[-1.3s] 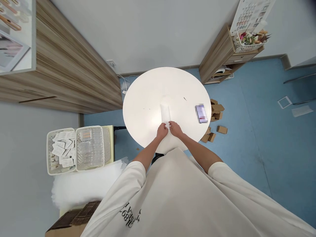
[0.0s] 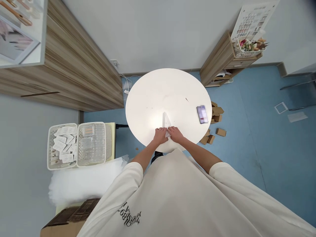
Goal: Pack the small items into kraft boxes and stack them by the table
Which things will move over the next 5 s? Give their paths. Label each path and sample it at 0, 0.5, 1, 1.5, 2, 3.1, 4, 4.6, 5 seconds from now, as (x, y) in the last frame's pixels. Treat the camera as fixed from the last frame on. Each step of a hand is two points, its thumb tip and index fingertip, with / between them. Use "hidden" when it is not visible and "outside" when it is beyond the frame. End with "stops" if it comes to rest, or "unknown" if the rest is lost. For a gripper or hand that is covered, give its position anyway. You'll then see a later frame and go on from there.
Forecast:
small item in white bubble wrap: (167, 124) (165, 122) (164, 121) (165, 121) (150, 120) (146, 119) stops
kraft cardboard mailer box: (62, 230) (62, 230) (62, 230) (62, 230) (62, 230) (62, 230) (62, 230) (72, 229) (74, 224)
left hand: (167, 137)/(168, 131) (165, 131)/(165, 130) (164, 132)/(163, 124) (165, 134)/(165, 124) (149, 133)/(150, 123) (147, 141)/(145, 132) (131, 200)/(124, 193) outside outside
right hand: (171, 136)/(166, 132) (168, 131)/(166, 131) (167, 123)/(167, 119) (169, 128)/(168, 122) (155, 128)/(153, 119) (158, 136)/(157, 131) (138, 187)/(134, 181) outside (97, 233)/(93, 229)

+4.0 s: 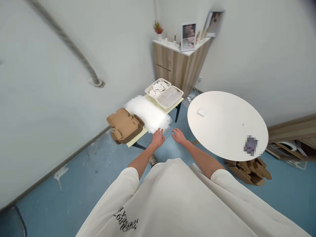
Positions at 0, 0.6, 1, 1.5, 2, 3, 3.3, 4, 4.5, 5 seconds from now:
kraft cardboard mailer box: (122, 124) (123, 122) (125, 122) (124, 123) (124, 122) (131, 111) (155, 106) (220, 122) (221, 122) (223, 120)
left hand: (164, 136)/(163, 129) (127, 137)/(128, 131) (125, 138)/(125, 134) (121, 138)/(121, 138) (118, 138)/(121, 138) (112, 117)/(118, 115) (140, 107)/(144, 108) (209, 118)/(213, 119) (210, 121)/(212, 124) (212, 119)/(215, 122)
right hand: (172, 134)/(171, 131) (133, 133)/(131, 130) (133, 133)/(132, 131) (132, 132)/(132, 131) (131, 130)/(133, 130) (133, 110)/(129, 108) (160, 105)/(157, 103) (231, 129)/(227, 121) (224, 136)/(223, 127) (227, 131)/(227, 123)

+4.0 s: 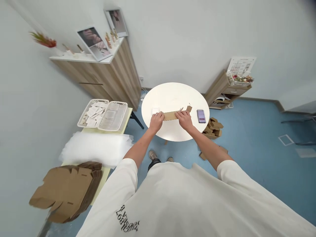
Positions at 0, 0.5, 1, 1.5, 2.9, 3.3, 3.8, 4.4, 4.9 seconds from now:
kraft cardboard mailer box: (170, 116) (173, 108) (175, 104) stops
left hand: (159, 119)/(163, 117) (164, 118)/(167, 119) (166, 114)/(170, 115) (169, 120)/(173, 116) (170, 117)/(172, 110) (171, 117)/(172, 108) (170, 116)/(172, 109) (165, 113)/(166, 108) (165, 114)/(166, 109)
right hand: (180, 118)/(174, 113) (181, 123)/(177, 116) (181, 117)/(178, 110) (180, 122)/(179, 117) (183, 107)/(183, 109) (184, 108)/(185, 109) (175, 116)/(178, 109) stops

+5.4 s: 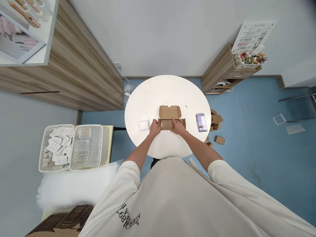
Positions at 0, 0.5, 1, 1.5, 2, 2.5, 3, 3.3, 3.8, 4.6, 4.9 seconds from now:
left hand: (160, 127)/(158, 123) (163, 126)/(164, 124) (162, 125)/(163, 125) (162, 126)/(163, 124) (162, 126)/(162, 124) (165, 133)/(164, 119) (161, 139)/(162, 126) stops
right hand: (170, 130)/(173, 118) (171, 130)/(173, 117) (170, 131)/(174, 117) (171, 131)/(174, 117) (171, 131)/(173, 117) (171, 131)/(173, 118) (182, 138)/(182, 128) (181, 134)/(180, 127) (176, 132)/(178, 126) (178, 131)/(178, 131) (178, 131)/(178, 131)

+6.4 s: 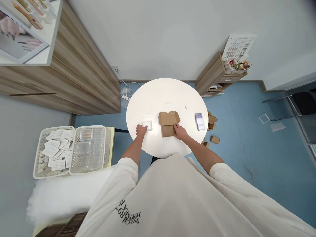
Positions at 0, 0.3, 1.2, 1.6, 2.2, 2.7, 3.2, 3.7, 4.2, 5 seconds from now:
small item in white bubble wrap: (147, 125) (148, 125) (174, 131) (175, 128) (175, 128) (175, 128) (175, 128) hidden hidden hidden
left hand: (147, 126)/(143, 125) (147, 127)/(145, 127) (167, 131)/(169, 129) (164, 126)/(163, 124) (162, 119)/(162, 122) (157, 114)/(160, 118) (159, 116)/(162, 121) (164, 134)/(164, 131) (164, 140)/(164, 132) (162, 129)/(162, 125)
right hand: (175, 135)/(173, 125) (176, 135)/(173, 125) (175, 135)/(175, 122) (176, 134)/(175, 123) (179, 119)/(178, 121) (184, 114)/(178, 117) (183, 115)/(176, 118) (177, 133)/(176, 128) (177, 137)/(176, 131) (179, 128)/(177, 123)

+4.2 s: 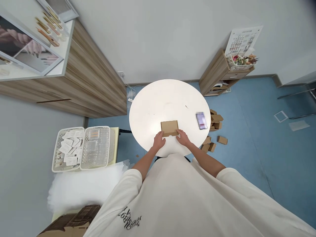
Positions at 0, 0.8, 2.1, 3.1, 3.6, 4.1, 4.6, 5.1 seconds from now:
kraft cardboard mailer box: (170, 128) (170, 126) (170, 127) (166, 131) (166, 132) (173, 131) (202, 131) (232, 135)
left hand: (164, 139)/(165, 132) (162, 128)/(162, 124) (159, 135)/(161, 124) (159, 141)/(161, 136) (160, 140)/(159, 131) (169, 140)/(167, 131) (196, 140)/(194, 131) (224, 144)/(223, 133)
right hand: (177, 137)/(176, 130) (178, 127)/(177, 122) (177, 134)/(178, 123) (175, 135)/(174, 133) (173, 137)/(172, 134) (181, 136)/(181, 133) (210, 138)/(209, 134) (242, 140)/(241, 137)

